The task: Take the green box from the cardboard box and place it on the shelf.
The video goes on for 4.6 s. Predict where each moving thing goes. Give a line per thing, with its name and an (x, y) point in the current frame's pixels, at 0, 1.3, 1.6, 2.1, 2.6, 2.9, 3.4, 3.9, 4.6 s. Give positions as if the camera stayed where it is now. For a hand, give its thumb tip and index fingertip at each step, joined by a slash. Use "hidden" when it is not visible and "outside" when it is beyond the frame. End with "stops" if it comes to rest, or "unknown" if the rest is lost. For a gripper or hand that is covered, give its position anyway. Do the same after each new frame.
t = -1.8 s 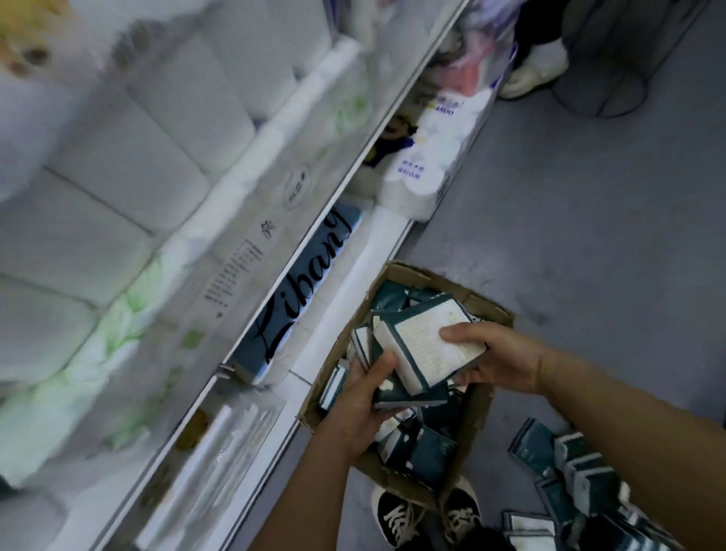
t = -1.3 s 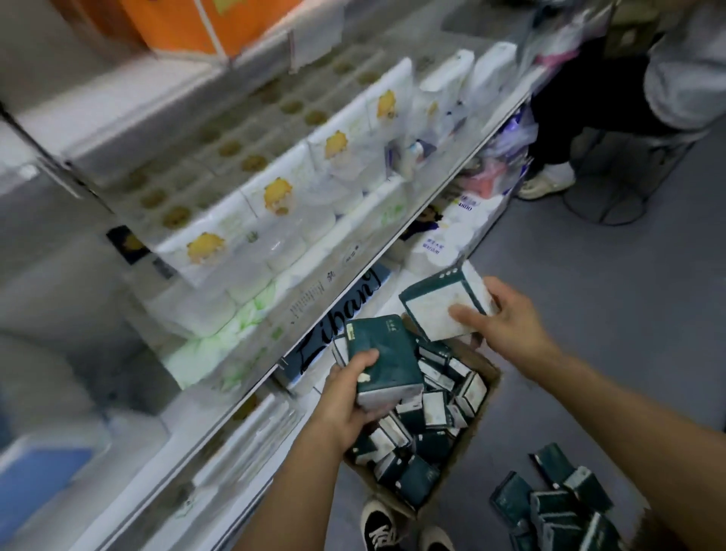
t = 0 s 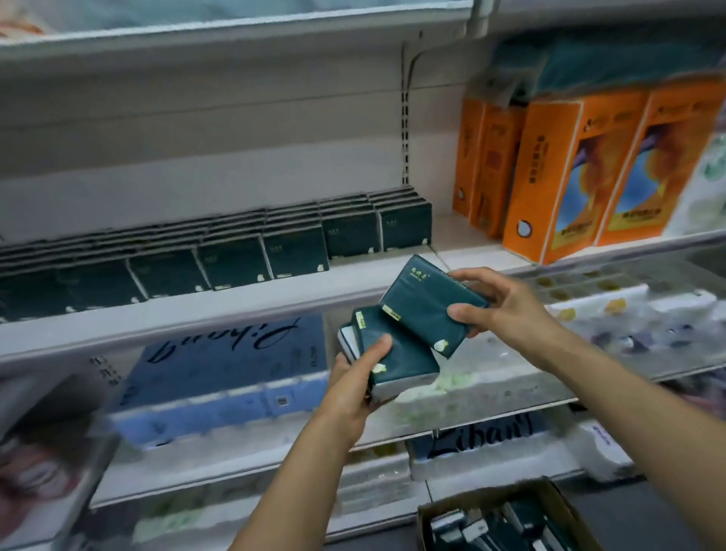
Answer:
green tissue pack: (431, 304) (355, 246) (355, 246) (351, 238) stops
green tissue pack: (396, 353) (281, 266) (283, 264) (315, 267) (382, 288) (412, 258) (420, 239) (406, 229) (409, 213)
green tissue pack: (349, 343) (249, 272) (252, 270) (287, 283) (326, 297) (355, 291) (363, 270) stops
left hand: (396, 342)/(377, 342) (274, 263)/(281, 273) (276, 261)/(284, 271) (284, 256)/(319, 265) (347, 278)/(346, 291) (351, 276)/(348, 281) (353, 258)/(352, 261) (361, 251)/(363, 251) (355, 254)/(356, 257)
right hand: (449, 312)/(448, 279) (364, 243)/(363, 219) (363, 244)/(362, 218) (341, 223)/(334, 263) (382, 276)/(377, 287) (409, 264)/(413, 251) (428, 242)/(419, 219) (413, 240)/(407, 205) (414, 241)/(402, 189)

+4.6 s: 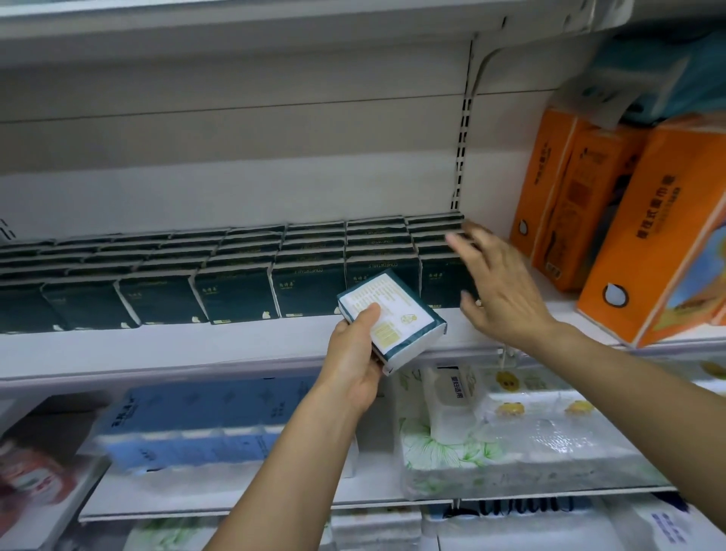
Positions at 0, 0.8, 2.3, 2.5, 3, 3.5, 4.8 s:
green tissue pack: (391, 319) (453, 308) (461, 296) stops
left hand: (379, 310)/(381, 309) (415, 323)/(405, 296) (432, 326)/(418, 313) (451, 382)/(444, 367) (513, 546)/(518, 543) outside outside
right hand: (459, 295)/(451, 230) (483, 304)/(479, 289) (522, 323)/(515, 305) (540, 384)/(527, 377) outside outside outside

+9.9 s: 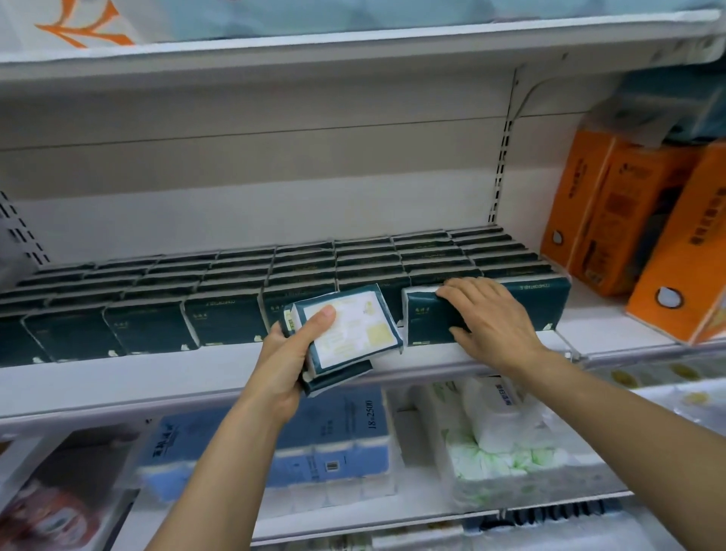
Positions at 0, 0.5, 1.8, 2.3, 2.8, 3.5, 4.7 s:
green tissue pack: (440, 315) (446, 311) (458, 310) stops
green tissue pack: (348, 328) (354, 328) (334, 294) (355, 333) (370, 321) (387, 318) (387, 318)
green tissue pack: (337, 375) (343, 374) (274, 350) (263, 347) (259, 345) (264, 349) (295, 327)
left hand: (337, 315)/(323, 312) (342, 316)/(327, 312) (256, 324)/(261, 329) (241, 319)/(243, 324) (237, 319)/(237, 323) (243, 329)/(238, 329) (263, 332)/(267, 322)
right hand: (456, 337)/(443, 294) (466, 326)/(449, 285) (345, 310)/(352, 288) (360, 347)/(356, 296) (382, 343)/(368, 303) (315, 322)/(323, 289) (322, 335)/(312, 302)

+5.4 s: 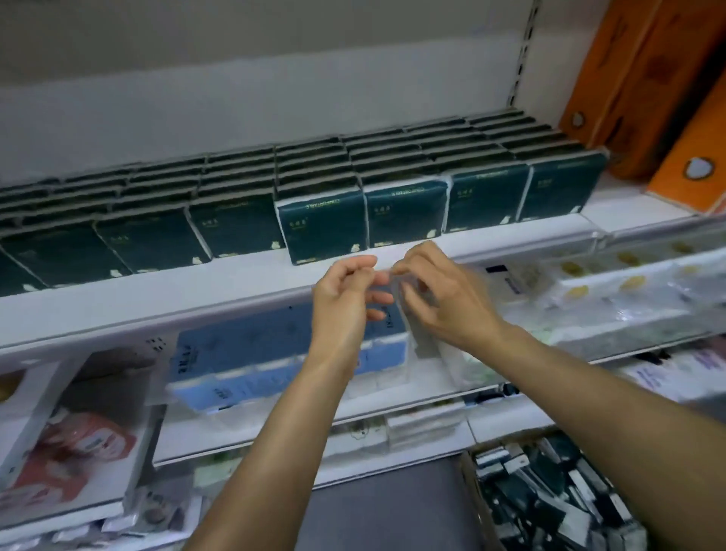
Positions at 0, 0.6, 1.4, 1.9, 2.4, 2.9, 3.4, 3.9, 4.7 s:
green tissue pack: hidden outside outside outside outside outside outside (558, 540) (643, 443)
green tissue pack: hidden hidden (581, 495) (551, 508) (550, 519) (543, 490) (519, 490) (519, 484) (567, 429)
green tissue pack: hidden hidden (532, 459) (506, 461) (509, 464) (524, 488) (514, 470) (510, 464) (551, 404)
left hand: (364, 271)/(376, 263) (582, 411)/(587, 410) (536, 481)/(536, 480) (506, 480)/(506, 470) (508, 476)/(509, 471) (531, 465)/(527, 476) (523, 486)/(513, 472) (527, 481)/(509, 469) (582, 427)/(553, 409)
right hand: (405, 281)/(394, 271) (658, 425)/(650, 420) (597, 532)/(591, 521) (559, 516)/(554, 497) (551, 521)/(555, 507) (559, 491)/(554, 486) outside/(539, 538) (565, 538)/(571, 530) (660, 437)/(644, 433)

